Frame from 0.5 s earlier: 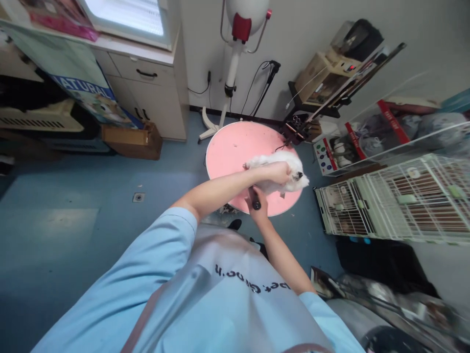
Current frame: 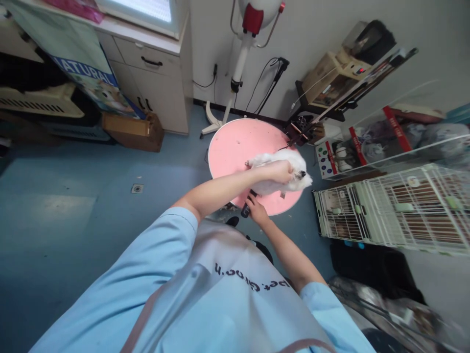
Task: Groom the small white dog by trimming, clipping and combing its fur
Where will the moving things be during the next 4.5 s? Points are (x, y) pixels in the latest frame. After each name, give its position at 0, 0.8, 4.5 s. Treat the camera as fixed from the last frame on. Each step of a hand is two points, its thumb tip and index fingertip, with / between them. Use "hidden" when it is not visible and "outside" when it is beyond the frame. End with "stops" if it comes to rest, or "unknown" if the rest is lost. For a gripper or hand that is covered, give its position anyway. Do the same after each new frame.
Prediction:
small white dog: (281, 170) (281, 172) (269, 187)
black and silver hair clipper: (248, 205) (258, 212) (275, 214)
left hand: (286, 180)/(285, 181) (284, 177)/(282, 182) (259, 219)/(256, 219)
right hand: (251, 213)/(243, 203) (261, 214)/(252, 211) (277, 213)/(273, 210)

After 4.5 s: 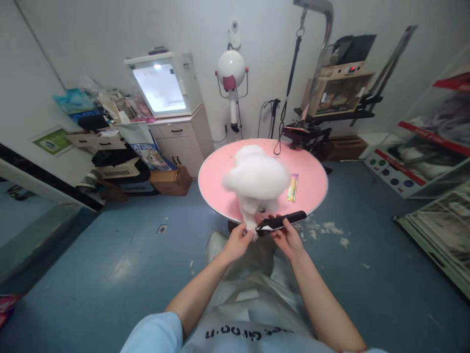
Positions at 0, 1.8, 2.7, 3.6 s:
small white dog: (256, 179) (237, 186) (232, 179) (228, 178)
black and silver hair clipper: (281, 222) hidden (220, 218) (247, 201)
left hand: (251, 227)/(250, 230) (209, 243)/(209, 248) (203, 244)/(201, 250) (202, 250)/(193, 263)

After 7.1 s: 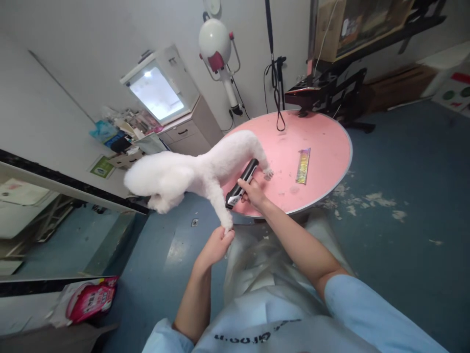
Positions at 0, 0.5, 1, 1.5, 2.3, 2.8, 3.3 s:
small white dog: (200, 173) (197, 173) (197, 175) (198, 173) hidden hidden (148, 127)
black and silver hair clipper: (242, 183) (242, 191) (232, 206) (230, 187) (225, 238) (241, 227) (222, 215)
left hand: (232, 233)/(230, 238) (232, 233)/(228, 240) (225, 238)/(222, 244) (196, 242)/(191, 254) unknown
right hand: (235, 179)/(242, 183) (233, 187)/(240, 191) (227, 209)/(233, 204) (217, 193)/(221, 179) (215, 246)/(223, 235) (230, 236)/(241, 224) (210, 218)/(219, 207)

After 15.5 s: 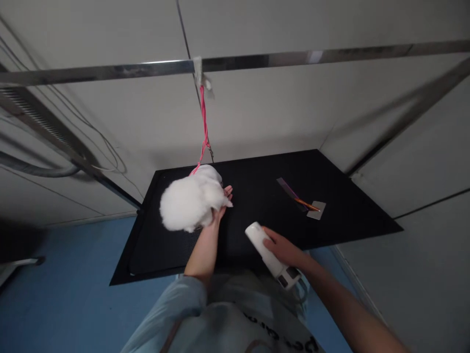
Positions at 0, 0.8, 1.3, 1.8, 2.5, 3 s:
small white dog: hidden (178, 218) (178, 218) (176, 220) (178, 228) (187, 219)
white handheld pet dryer: (272, 255) (249, 278) (254, 285) (258, 229) (260, 248) (256, 255)
right hand: (262, 250)/(255, 237) (234, 254)/(227, 246) (246, 282)/(240, 277) (253, 217)/(247, 228) (251, 230)/(244, 233) (248, 242)/(242, 244)

